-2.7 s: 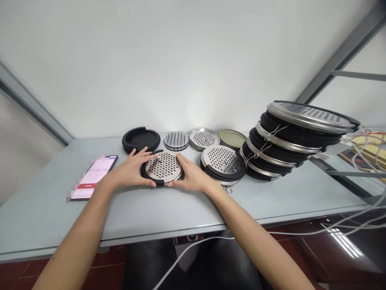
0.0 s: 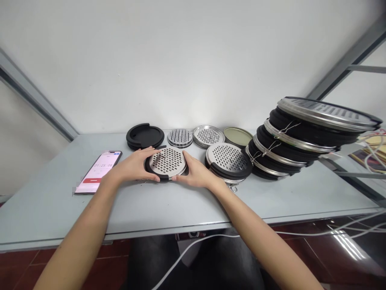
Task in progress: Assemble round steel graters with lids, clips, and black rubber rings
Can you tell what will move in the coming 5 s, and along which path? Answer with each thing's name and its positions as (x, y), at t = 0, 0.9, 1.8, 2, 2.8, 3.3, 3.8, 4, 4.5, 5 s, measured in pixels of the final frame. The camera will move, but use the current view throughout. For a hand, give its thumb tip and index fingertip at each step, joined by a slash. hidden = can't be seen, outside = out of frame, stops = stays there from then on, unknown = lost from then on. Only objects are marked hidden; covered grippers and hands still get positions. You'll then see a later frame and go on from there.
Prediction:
round perforated steel grater with black cover: (166, 164) (166, 162) (167, 155) (167, 155) (171, 152) (171, 159) (171, 168) (173, 171) (173, 163) (170, 163)
left hand: (160, 180)/(161, 150) (160, 181)/(159, 142) (162, 174)/(159, 139) (163, 175)/(160, 140) (156, 152)/(155, 142) (156, 151)/(155, 150) (166, 171)/(165, 145) (169, 191)/(172, 150) (178, 177)/(172, 150) (148, 158)/(152, 151)
right hand: (172, 179)/(176, 152) (174, 180)/(177, 149) (175, 176)/(181, 140) (178, 176)/(180, 141) (180, 154)/(176, 147) (185, 150)/(184, 141) (184, 153)/(182, 147) (182, 156)/(181, 152) (181, 158)/(180, 150) (178, 165)/(179, 155)

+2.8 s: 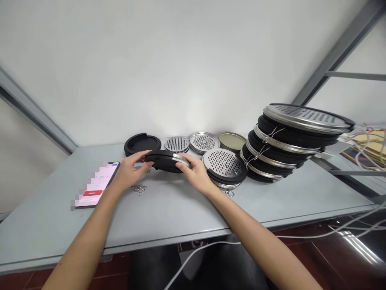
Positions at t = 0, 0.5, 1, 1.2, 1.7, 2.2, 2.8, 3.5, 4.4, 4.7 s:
round perforated steel grater with black cover: (168, 161) (168, 168) (169, 177) (171, 179) (171, 172) (168, 172) (165, 173) (160, 174) stops
small metal wire clip: hidden hidden hidden hidden hidden hidden (141, 156) (166, 167) (166, 168) (168, 164)
left hand: (153, 161)/(152, 152) (153, 161)/(153, 159) (164, 180)/(162, 154) (168, 200)/(169, 159) (176, 185)/(169, 158) (147, 168)/(150, 161) (143, 155)/(144, 152) (164, 166)/(163, 165) stops
right hand: (176, 163)/(173, 156) (181, 159)/(180, 149) (181, 161)/(179, 155) (179, 164)/(179, 160) (178, 166)/(177, 158) (176, 173)/(176, 163) (168, 185)/(173, 164) (167, 173)/(165, 172) (167, 172)/(163, 172) (169, 166)/(164, 167)

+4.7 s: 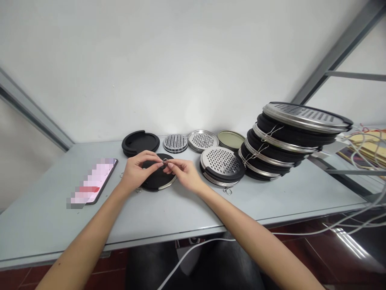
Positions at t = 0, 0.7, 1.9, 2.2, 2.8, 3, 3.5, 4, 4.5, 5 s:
round perforated steel grater with black cover: (157, 172) (157, 172) (158, 171) (160, 173) (168, 176) (166, 176) (170, 181) (173, 182) (170, 180) (170, 177)
small metal wire clip: (166, 162) (171, 162) (175, 162) (174, 161) (176, 160) (174, 161) (172, 162) (174, 159) (175, 154) (175, 153)
left hand: (161, 163)/(161, 162) (163, 165)/(162, 165) (161, 164)/(160, 154) (162, 165)/(161, 159) (164, 167)/(160, 172) (164, 166)/(163, 160) (163, 166)/(161, 169) (168, 156)/(168, 159) (170, 175)/(167, 162) (171, 171)/(171, 159)
right hand: (167, 164)/(162, 164) (170, 161)/(168, 161) (174, 159)/(174, 161) (177, 160)/(175, 161) (178, 160)/(175, 161) (176, 164)/(172, 164) (173, 164)/(170, 165) (175, 161)/(171, 161) (177, 155)/(173, 154) (177, 155)/(171, 152)

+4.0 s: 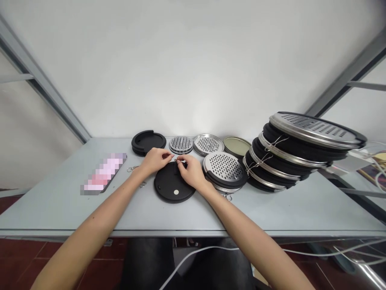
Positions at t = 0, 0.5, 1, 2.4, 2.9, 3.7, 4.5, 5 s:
left hand: (173, 156)/(173, 159) (173, 175)/(171, 162) (174, 171)/(175, 160) (172, 158)/(173, 159) stops
right hand: (179, 161)/(175, 161) (181, 156)/(177, 155) (181, 156)/(176, 153) (179, 160)/(174, 157) (180, 161)/(174, 158) (182, 160)/(175, 154) (180, 160)/(174, 157) (180, 161)/(174, 158)

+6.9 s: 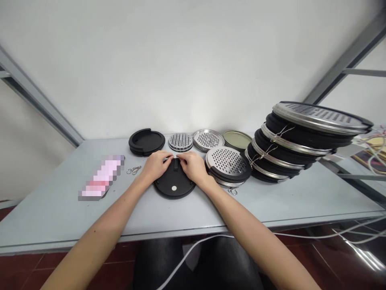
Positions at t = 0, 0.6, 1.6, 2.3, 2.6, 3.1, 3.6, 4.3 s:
left hand: (172, 157)/(175, 158) (172, 157)/(175, 157) (177, 165)/(176, 158) stops

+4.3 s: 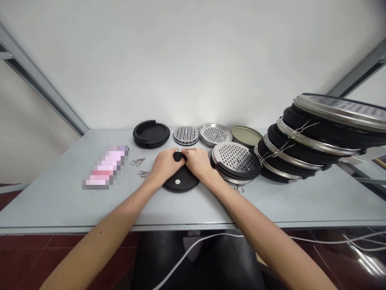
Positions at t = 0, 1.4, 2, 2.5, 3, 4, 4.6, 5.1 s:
round perforated steel grater with black cover: (180, 171) (180, 172) (181, 172) (177, 170) (175, 169) (172, 159) (179, 143) (180, 142)
small metal wire clip: hidden (184, 151) (184, 149) (180, 150) (181, 148) hidden (166, 145) (182, 155)
left hand: (182, 158)/(182, 154) (182, 158)/(184, 142) (182, 158)/(185, 144) (178, 157)/(181, 141) (178, 155)/(180, 148) (171, 142)/(169, 132) (171, 143)/(166, 133) (174, 149)/(173, 140)
right hand: (186, 155)/(183, 156) (187, 152)/(182, 153) (188, 151)/(183, 152) (186, 151)/(182, 152) (185, 150)/(180, 148) (181, 146)/(179, 143) (189, 143)/(187, 133) (192, 144)/(188, 131)

